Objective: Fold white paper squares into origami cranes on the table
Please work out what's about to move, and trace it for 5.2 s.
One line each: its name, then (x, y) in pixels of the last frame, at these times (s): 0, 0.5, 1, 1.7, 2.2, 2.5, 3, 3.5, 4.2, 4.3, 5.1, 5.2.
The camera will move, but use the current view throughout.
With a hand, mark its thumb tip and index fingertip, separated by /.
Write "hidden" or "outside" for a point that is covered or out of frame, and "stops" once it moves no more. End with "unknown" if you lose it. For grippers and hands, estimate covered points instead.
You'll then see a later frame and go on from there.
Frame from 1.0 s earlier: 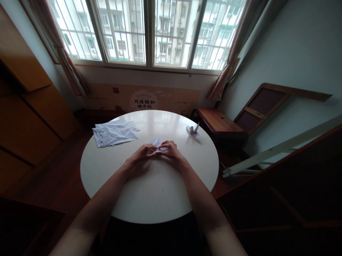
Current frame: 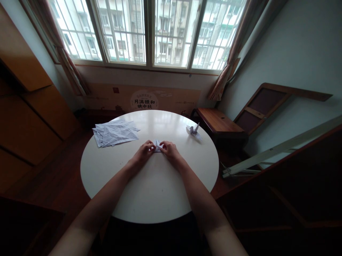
left hand: (155, 149)/(157, 149) (154, 152)/(160, 149) (155, 153)/(160, 147) (152, 149)/(154, 150) (153, 149)/(157, 145) (157, 155)/(161, 153) (154, 150)/(156, 150) (155, 151)/(159, 149) (149, 150)/(156, 147) (148, 150)/(156, 147) (154, 158)/(155, 146) (153, 159)/(155, 146)

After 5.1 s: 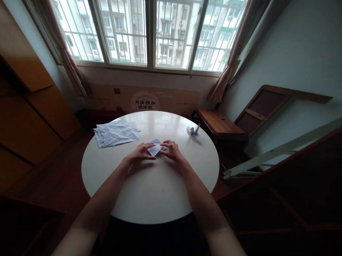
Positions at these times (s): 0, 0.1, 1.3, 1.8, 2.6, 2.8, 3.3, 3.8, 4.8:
partly folded white paper: (155, 148) (155, 148) (157, 153) (155, 154) (159, 147) (162, 143) (159, 145) (157, 143) (156, 144)
left hand: (154, 158)/(156, 146) (154, 159)/(156, 146) (159, 154)/(158, 146) (152, 148)/(154, 147) (158, 150)/(158, 145) (157, 153)/(161, 152) (151, 149)/(155, 151) (156, 150)/(158, 151) (154, 150)/(155, 152)
right hand: (160, 151)/(160, 146) (160, 152)/(160, 146) (163, 150)/(159, 148) (163, 150)/(160, 149) (165, 147)/(165, 149) (166, 146)/(166, 148) (171, 141)/(170, 138) (167, 147)/(165, 141) (163, 149)/(164, 149)

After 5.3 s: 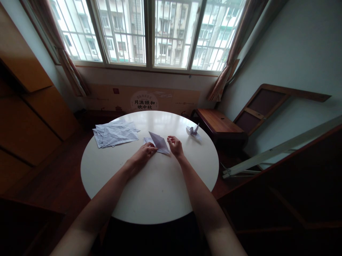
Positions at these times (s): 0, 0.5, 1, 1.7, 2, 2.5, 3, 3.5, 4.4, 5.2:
left hand: (151, 152)/(159, 150) (156, 154)/(158, 155) (157, 154)/(159, 153) (161, 157)/(161, 148) (160, 157)/(162, 147) (157, 156)/(160, 148) (156, 154)/(157, 148) (151, 152)/(158, 147) (152, 152)/(157, 145) (153, 142)/(145, 133)
right hand: (168, 139)/(167, 138) (164, 142)/(162, 144) (162, 149)/(159, 148) (160, 150)/(158, 149) (161, 149)/(158, 148) (162, 148)/(160, 146) (165, 146)/(164, 146) (163, 147)/(162, 145) (159, 144)/(158, 145) (163, 142)/(168, 131)

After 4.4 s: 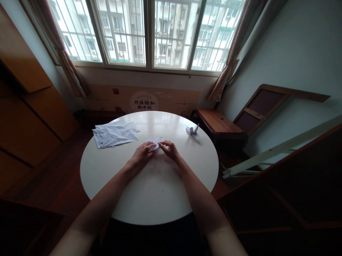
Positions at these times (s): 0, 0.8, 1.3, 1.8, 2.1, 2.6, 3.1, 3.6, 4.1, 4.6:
partly folded white paper: (156, 144) (155, 143) (155, 149) (160, 147) (161, 148) (156, 146) (158, 147) (158, 148) (156, 151) (155, 153)
left hand: (152, 152)/(157, 145) (153, 142)/(145, 133) (151, 149)/(151, 140) (157, 154)/(161, 152) (158, 154)/(160, 154) (155, 152)/(155, 149) (156, 154)/(158, 147) (150, 152)/(155, 147) (150, 149)/(155, 148) (152, 147)/(152, 147)
right hand: (159, 145)/(157, 145) (162, 143)/(168, 131) (161, 148)/(160, 146) (165, 146)/(165, 145) (166, 144)/(165, 141) (165, 145)/(163, 144) (164, 143)/(162, 143) (165, 141)/(163, 142) (163, 149)/(159, 147) (161, 149)/(159, 148)

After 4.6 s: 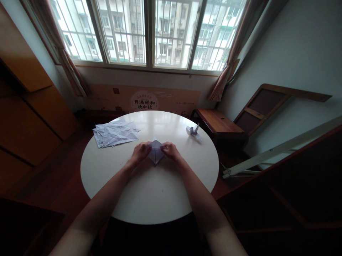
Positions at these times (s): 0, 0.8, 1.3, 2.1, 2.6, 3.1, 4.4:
right hand: (161, 148)/(159, 148) (163, 141)/(162, 147) (160, 148)/(161, 148) (167, 146)/(166, 147) (166, 146)/(165, 148) (166, 146)/(165, 149) (158, 145)/(160, 151)

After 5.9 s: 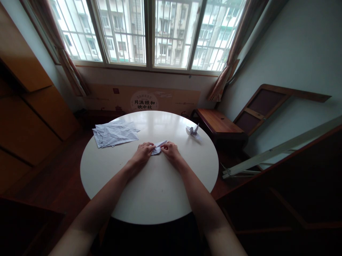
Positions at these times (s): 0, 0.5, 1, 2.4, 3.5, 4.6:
left hand: (153, 150)/(157, 147) (156, 153)/(160, 147) (152, 148)/(153, 149) (157, 153)/(161, 151) (155, 151)/(151, 144) (154, 152)/(154, 146)

